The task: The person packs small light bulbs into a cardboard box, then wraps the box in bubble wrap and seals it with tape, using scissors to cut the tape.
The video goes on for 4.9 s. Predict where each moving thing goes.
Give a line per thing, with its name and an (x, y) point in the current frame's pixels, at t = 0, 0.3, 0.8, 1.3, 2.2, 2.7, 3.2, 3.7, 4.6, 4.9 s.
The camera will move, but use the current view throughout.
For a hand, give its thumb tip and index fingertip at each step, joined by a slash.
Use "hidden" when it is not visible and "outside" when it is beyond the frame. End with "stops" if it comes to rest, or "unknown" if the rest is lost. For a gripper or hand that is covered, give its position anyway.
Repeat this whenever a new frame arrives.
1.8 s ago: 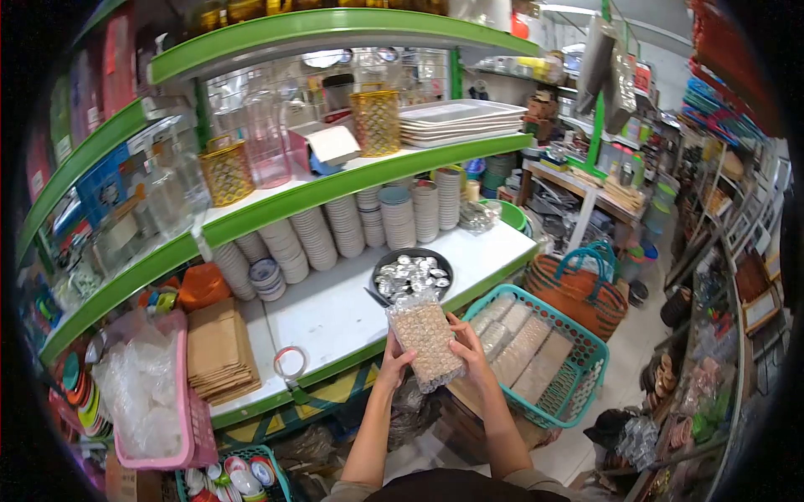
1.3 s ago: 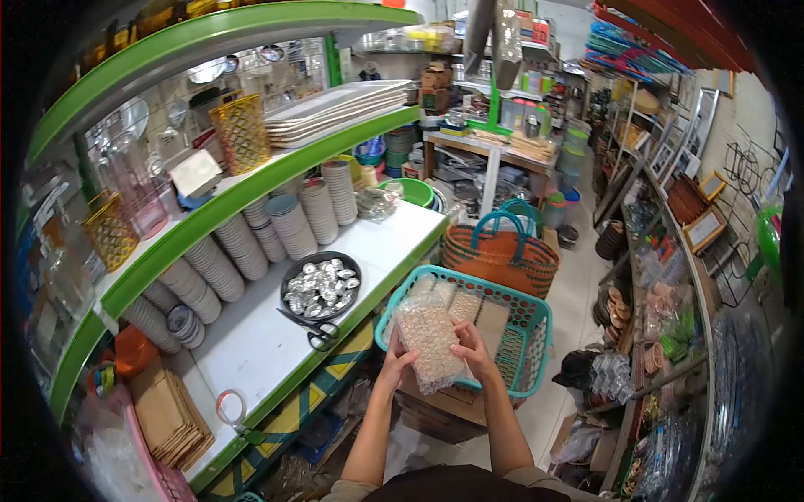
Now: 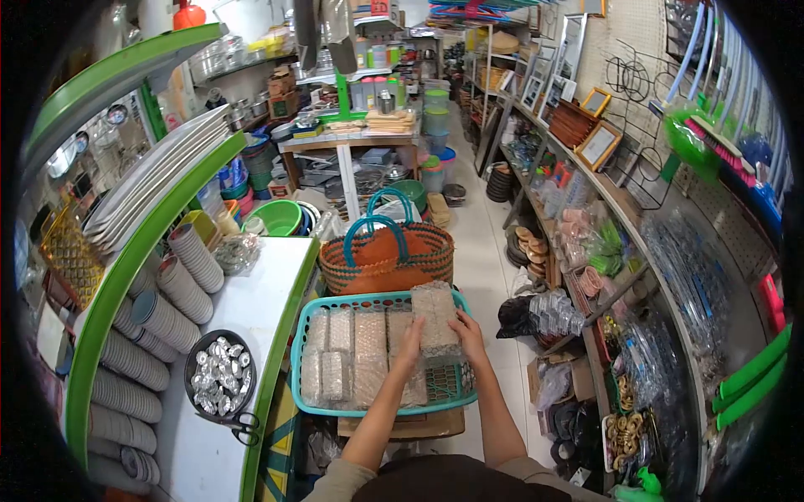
left hand: (421, 316)/(423, 314) (427, 318)/(419, 314) (435, 329)/(422, 315) (432, 336)/(422, 322) (435, 347)/(419, 321) (409, 330)/(402, 316) (311, 384)/(303, 371) (204, 486)/(192, 474) unknown
right hand: (450, 320)/(451, 309) (451, 322)/(452, 313) (449, 320)/(452, 315) (445, 328)/(448, 322) (437, 335)/(446, 319) (411, 326)/(411, 312) (316, 369)/(308, 362) (208, 474)/(203, 472) unknown

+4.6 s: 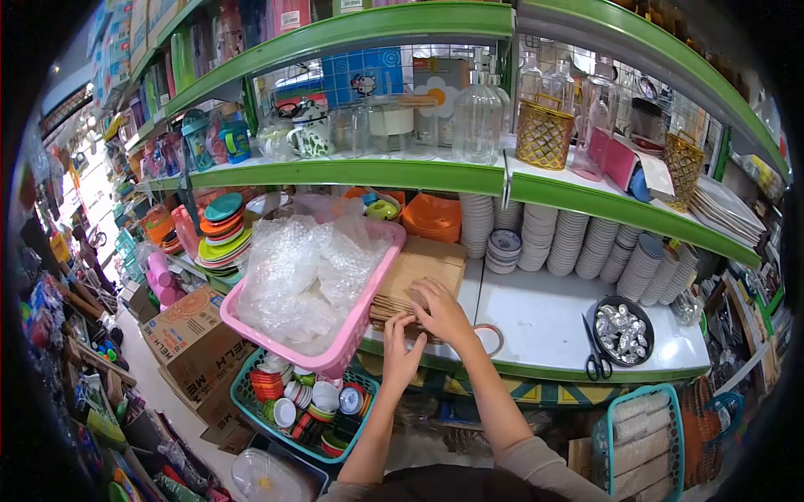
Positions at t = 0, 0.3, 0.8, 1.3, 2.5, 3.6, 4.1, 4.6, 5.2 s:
small brown cardboard box: (421, 274) (421, 274) (424, 276) (443, 295) (529, 323) (542, 330) stops
left hand: (423, 335)/(413, 318) (419, 340)/(407, 315) (423, 337)/(405, 308) (432, 331)/(404, 306) (512, 327)/(501, 306) (520, 354)/(530, 323) (524, 358)/(530, 327) (533, 361)/(529, 327) (535, 361)/(528, 326)
right hand: (414, 304)/(413, 288) (411, 306)/(413, 287) (423, 313)/(420, 298) (486, 317)/(474, 308) (563, 335)/(571, 329) (586, 351)/(594, 328) (545, 346)/(545, 342) (537, 338)/(539, 336) (537, 318)/(538, 317)

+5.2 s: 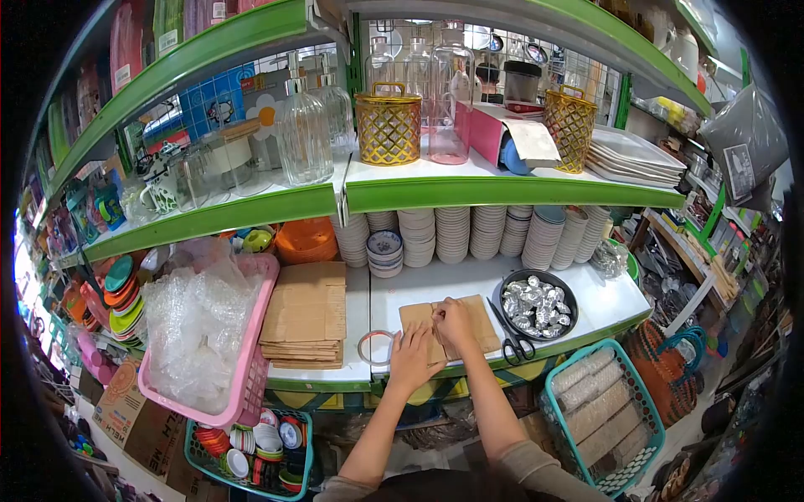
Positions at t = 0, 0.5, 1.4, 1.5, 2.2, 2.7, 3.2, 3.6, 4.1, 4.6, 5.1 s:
left hand: (445, 361)/(427, 328) (441, 365)/(427, 329) (449, 364)/(427, 329) (447, 358)/(424, 327) (428, 319)/(403, 312) (430, 320)/(402, 291) (436, 328)/(409, 293) (434, 333)/(410, 298) (434, 333)/(406, 298) (431, 334)/(407, 297) (434, 338)/(420, 303)
right hand: (437, 315)/(437, 314) (446, 342)/(446, 342) (461, 339)/(470, 332) (471, 336)/(485, 324) (461, 325)/(467, 318) (464, 334)/(481, 300) (458, 340)/(479, 299) (455, 340)/(479, 299) (464, 323)/(490, 292) (453, 331)/(463, 324) (454, 338)/(465, 332)

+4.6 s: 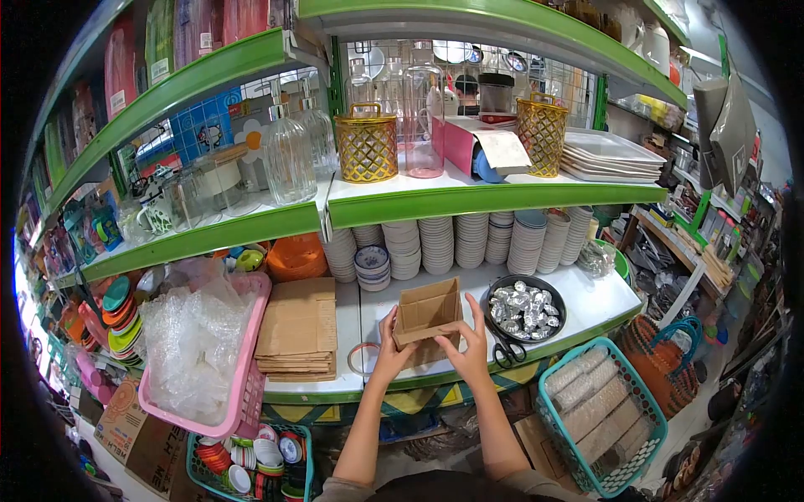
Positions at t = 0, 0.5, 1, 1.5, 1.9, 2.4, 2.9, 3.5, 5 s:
small brown cardboard box: (427, 323) (432, 326) (437, 328) stops
roll of clear tape: (366, 359) (366, 359) (366, 359) (366, 359) (366, 359) (366, 359) (366, 360) (394, 347) (402, 359)
left hand: (419, 342)/(394, 307) (423, 346)/(407, 313) (433, 346)/(408, 314) (431, 346)/(400, 311) (430, 346)/(397, 313) (423, 361)/(401, 322) (379, 371)/(380, 364) (408, 366)/(399, 346) (414, 377)/(390, 335)
right hand: (439, 337)/(448, 330) (441, 344)/(451, 338) (450, 321)/(463, 302) (447, 323)/(463, 294) (448, 325)/(458, 308) (452, 327)/(459, 311) (453, 333)/(476, 307) (418, 366)/(418, 345) (417, 369)/(420, 345)

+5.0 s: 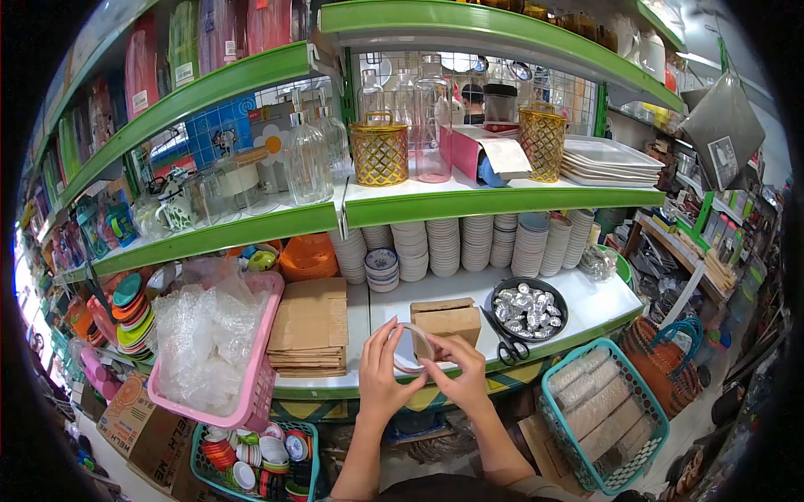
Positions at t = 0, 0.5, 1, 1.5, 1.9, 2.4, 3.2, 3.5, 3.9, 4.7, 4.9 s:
right hand: (426, 359)/(429, 335) (430, 355)/(435, 332) (430, 354)/(436, 330) (434, 353)/(440, 329) (430, 356)/(435, 329) (433, 358)/(438, 332) (428, 357)/(431, 329) (427, 358)/(431, 327) (428, 357)/(431, 332) (433, 354)/(442, 349) (435, 356)/(447, 357)

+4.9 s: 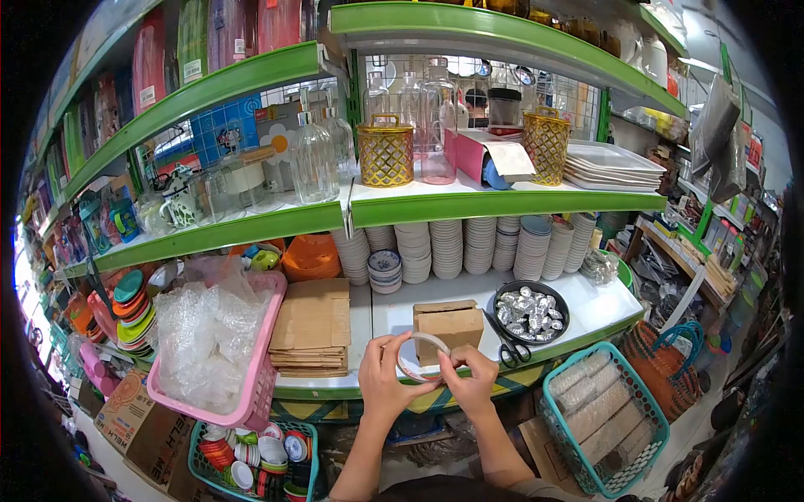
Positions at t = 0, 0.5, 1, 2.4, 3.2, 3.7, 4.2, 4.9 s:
roll of clear tape: (423, 358) (417, 355) (423, 360) (430, 372) (439, 367) (437, 340) (430, 336) (423, 346)
left hand: (437, 375)/(407, 335) (435, 374)/(400, 332) (439, 385)/(411, 337) (449, 389)/(435, 347) (459, 388)/(437, 347) (453, 360)/(429, 326) (446, 345)/(419, 324) (441, 344)/(416, 329)
right hand: (439, 356)/(450, 357) (436, 360)/(441, 346) (444, 361)/(447, 356) (454, 346)/(456, 349) (448, 327)/(451, 326) (435, 305)/(439, 301) (425, 299)/(429, 297) (420, 306)/(422, 305)

